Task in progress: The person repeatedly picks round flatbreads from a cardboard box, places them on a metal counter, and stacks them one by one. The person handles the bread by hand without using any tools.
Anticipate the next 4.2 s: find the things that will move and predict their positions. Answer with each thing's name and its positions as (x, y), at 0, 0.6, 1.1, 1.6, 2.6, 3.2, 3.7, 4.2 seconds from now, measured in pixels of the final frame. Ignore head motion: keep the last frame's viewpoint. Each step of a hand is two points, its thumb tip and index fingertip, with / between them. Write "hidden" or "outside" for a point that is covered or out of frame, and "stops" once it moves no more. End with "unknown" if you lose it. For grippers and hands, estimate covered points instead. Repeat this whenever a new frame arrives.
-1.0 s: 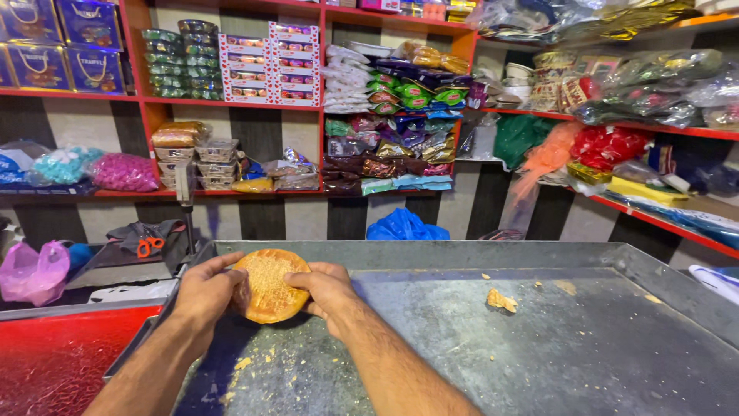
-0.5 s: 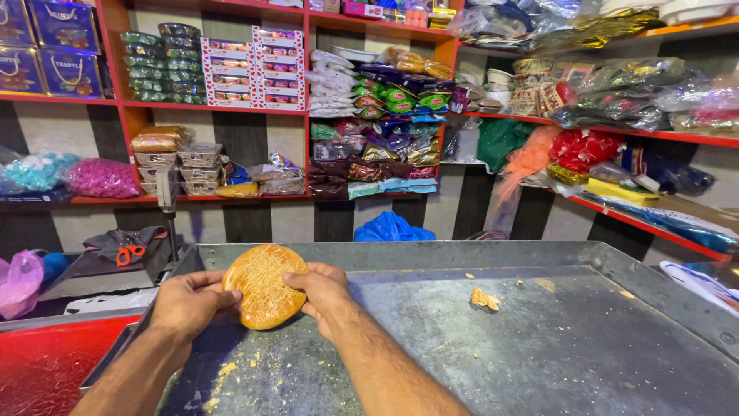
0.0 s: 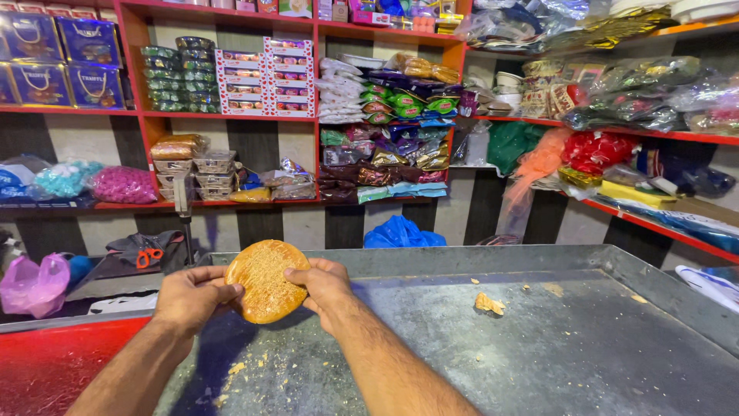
round golden sesame flatbread: (267, 281) (173, 280) outside hidden hidden hidden hidden hidden
left hand: (243, 288)/(238, 272) (140, 293)/(123, 271) outside unknown
right hand: (283, 271)/(296, 263) (197, 264)/(212, 251) outside unknown

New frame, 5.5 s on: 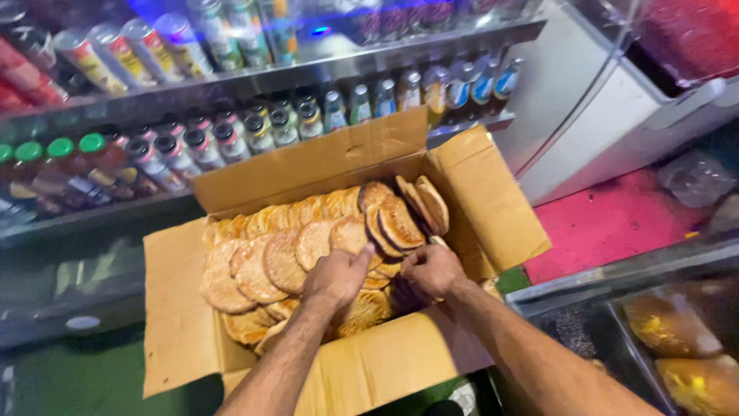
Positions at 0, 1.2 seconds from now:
left hand: (369, 246)/(367, 279) (520, 24)/(519, 31)
right hand: (402, 272)/(402, 271) outside

